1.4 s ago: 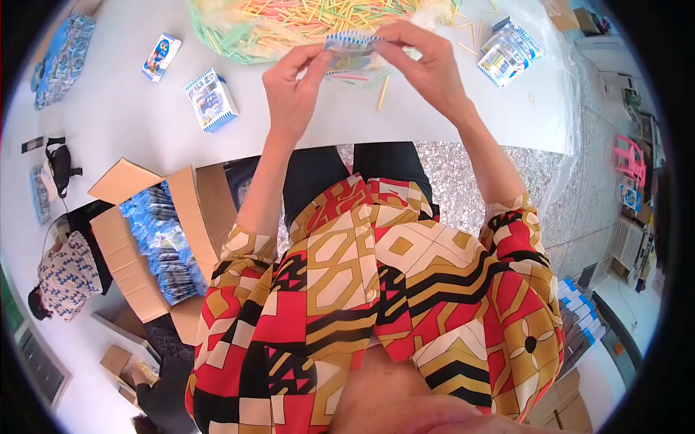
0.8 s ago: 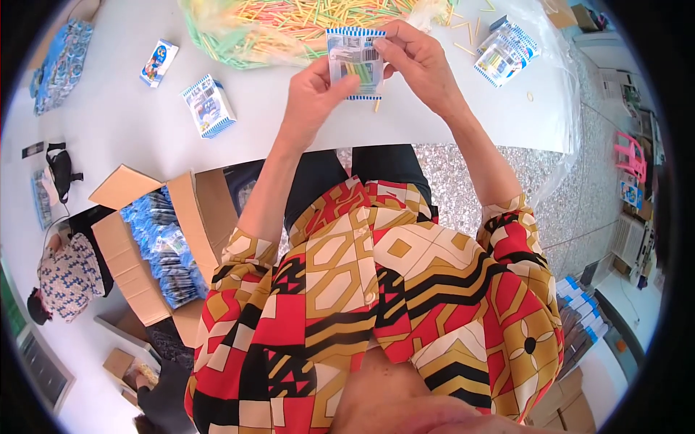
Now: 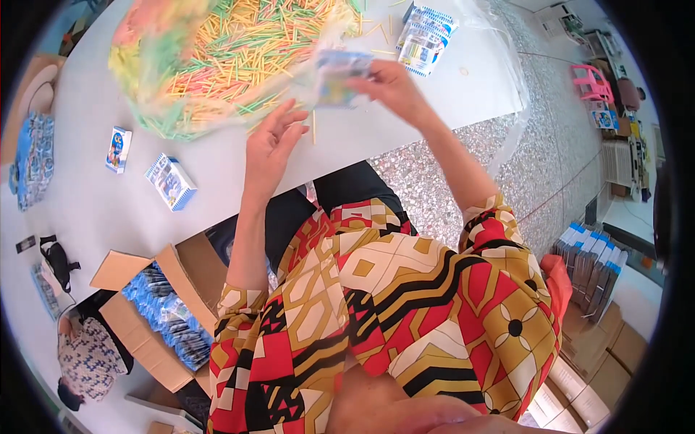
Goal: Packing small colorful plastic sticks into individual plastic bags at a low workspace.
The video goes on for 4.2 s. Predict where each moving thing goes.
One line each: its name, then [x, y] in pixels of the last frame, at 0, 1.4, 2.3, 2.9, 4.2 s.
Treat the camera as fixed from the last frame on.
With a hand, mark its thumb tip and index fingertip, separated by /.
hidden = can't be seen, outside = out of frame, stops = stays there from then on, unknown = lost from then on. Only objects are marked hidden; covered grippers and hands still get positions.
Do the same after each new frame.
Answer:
small blue-striped plastic bag: [341, 78] [415, 47] stops
bunch of empty blue-striped bags: [169, 180] [171, 175] [167, 166] [229, 163] [230, 156]
left hand: [297, 123]/[301, 109] [171, 176]/[162, 183] [169, 169]/[163, 177] [237, 139]/[249, 121] [252, 139]/[245, 120]
right hand: [347, 82]/[339, 73] [347, 80]/[340, 73] [282, 120]/[274, 107] [237, 126]/[238, 122] [249, 119]/[251, 116]

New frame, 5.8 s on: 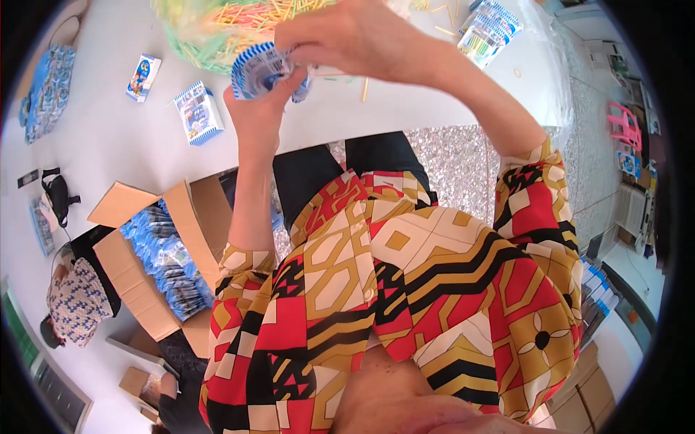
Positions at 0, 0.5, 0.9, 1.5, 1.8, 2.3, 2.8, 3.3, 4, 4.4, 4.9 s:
bunch of empty blue-striped bags: [268, 73] [284, 83] [284, 86] [291, 84] [294, 83] [297, 80] [295, 80] [308, 76] [315, 82] stops
bunch of pink plastic sticks: hidden hidden hidden hidden hidden hidden outside [405, 55] [377, 38] [380, 31] [367, 39]
left hand: [299, 72]/[282, 55] [307, 87]/[292, 70] [309, 89]/[294, 71] [315, 88]/[301, 70] [320, 88]/[305, 70] [322, 86]/[306, 67] [321, 87]/[305, 66] [330, 84]/[318, 65] [336, 88]/[328, 74] [336, 87]/[328, 72] [341, 85]/[335, 68]
right hand: [303, 60]/[297, 52] outside outside [392, 1]/outside [388, 1]/outside outside outside [403, 58]/[403, 53] [370, 49]/[360, 38] [369, 46]/[365, 30] [363, 61]/[354, 47]

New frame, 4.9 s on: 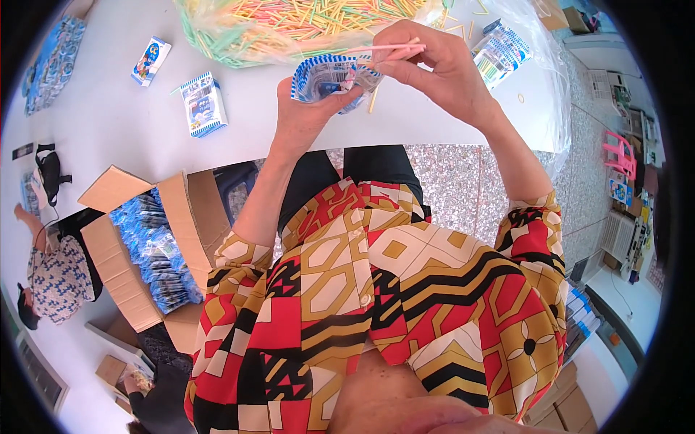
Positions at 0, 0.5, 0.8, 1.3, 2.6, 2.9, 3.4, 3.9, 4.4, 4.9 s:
bunch of empty blue-striped bags: [329, 80] [336, 60] [320, 59] [328, 71] [335, 83] [320, 77] [283, 64] [257, 77] stops
small blue-striped plastic bag: [364, 82] [367, 64] [353, 62] [418, 56] [477, 69] stops
left hand: [355, 91]/[350, 73] [360, 70]/[352, 51] [347, 68]/[340, 45] [342, 66]/[338, 50] [356, 91]/[351, 73] [344, 85]/[336, 70] [316, 72]/[297, 48] [282, 81]/[259, 60] [283, 84]/[261, 63] unknown
right hand: [382, 70]/[375, 55] [381, 16]/[368, 18] [382, 36]/[374, 31] [450, 54]/[444, 45] [364, 75]/[358, 59] [365, 70]/[361, 44] [388, 27]/[390, 19] [370, 89]/[362, 77] [347, 73]/[339, 52] [349, 80]/[345, 67]

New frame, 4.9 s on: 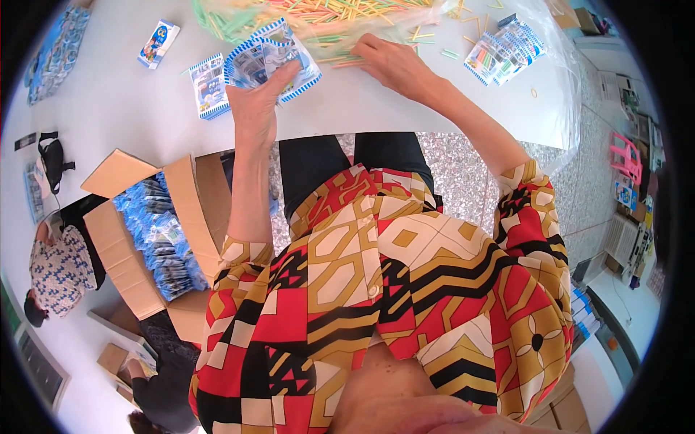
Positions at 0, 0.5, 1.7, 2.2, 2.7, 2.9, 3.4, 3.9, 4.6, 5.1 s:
bunch of empty blue-striped bags: [273, 61] [275, 61] [308, 62] [330, 70] [333, 67] [327, 61] [334, 60] [336, 63] [319, 65] [319, 66]
bunch of green and orange plastic sticks: hidden [336, 50] [407, 48] [411, 16] [379, 25] [374, 16] [372, 26] [356, 32] [340, 40] [342, 41]
right hand: [361, 66]/[358, 53] [353, 63]/[344, 56] [402, 54]/[399, 46] [398, 25]/[397, 18] [377, 38]/[378, 26] [371, 25]/[371, 17] [373, 32]/[366, 19] [354, 34]/[341, 27] outside outside

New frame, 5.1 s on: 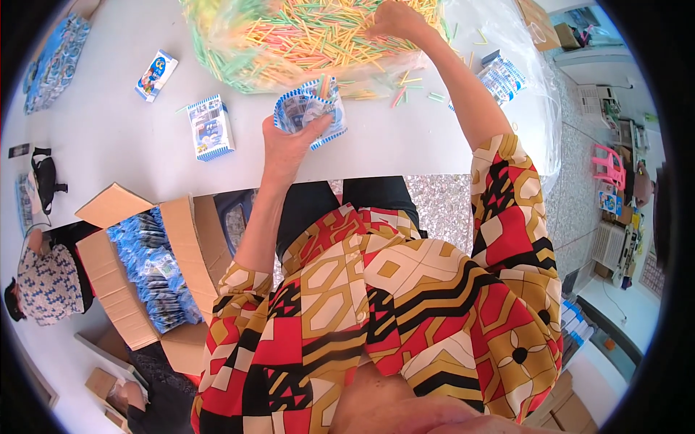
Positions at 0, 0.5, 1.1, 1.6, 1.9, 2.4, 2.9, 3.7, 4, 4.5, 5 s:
bunch of empty blue-striped bags: [306, 111] [309, 108] [311, 104] [317, 103] [318, 103] [321, 105] [319, 108] [314, 106] [321, 104] stops
few orange-yellow plastic sticks: hidden hidden [388, 20] [363, 58] [339, 70] [339, 77] [339, 84] [334, 82] hidden hidden hidden
bunch of yellow plastic sticks: hidden hidden hidden hidden hidden hidden hidden hidden [363, 36] [357, 32] [334, 76]
right hand: [368, 30]/[384, 21] [376, 20]/[381, 13] [379, 13]/[383, 21] [338, 64]/[333, 64] [346, 28]/[326, 52] [330, 72]/[311, 40] [389, 27]/[392, 26] [381, 11]/[385, 14] [380, 49]/[371, 42] [353, 42]/[344, 33] [343, 67]/[332, 63]

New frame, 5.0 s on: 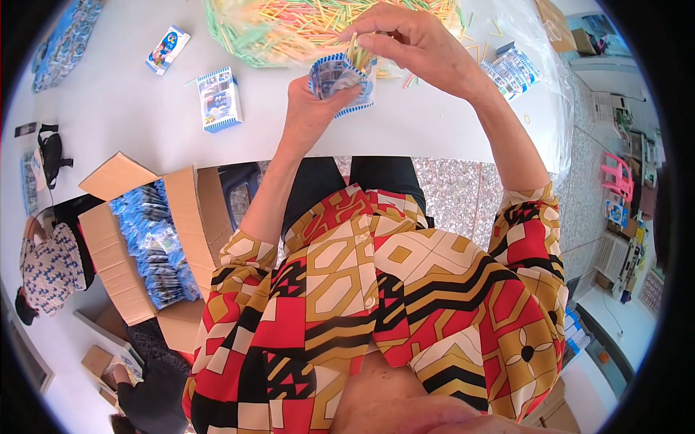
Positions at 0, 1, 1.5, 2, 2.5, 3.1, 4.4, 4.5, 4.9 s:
bunch of empty blue-striped bags: [339, 81] [320, 74] [337, 81] [339, 83] [351, 80] [352, 81] [343, 90] [340, 87] [332, 81]
small blue-striped plastic bag: [358, 82] [426, 65] [478, 83] [479, 83] [486, 82] [497, 92] stops
left hand: [356, 88]/[354, 79] [347, 77]/[347, 77] [354, 80]/[357, 79] [357, 85]/[358, 84] [363, 80]/[374, 82] [373, 85]/[374, 77] [360, 98]/[355, 70] [358, 97]/[352, 68] [358, 94]/[347, 66]
right hand: [368, 43]/[356, 39] [443, 59]/[437, 54] [490, 82]/[489, 78] [482, 83]/[492, 76] [470, 88]/[474, 76] [392, 78]/[389, 61] [381, 70]/[375, 66] [380, 71]/[373, 64] [383, 81]/[382, 56]

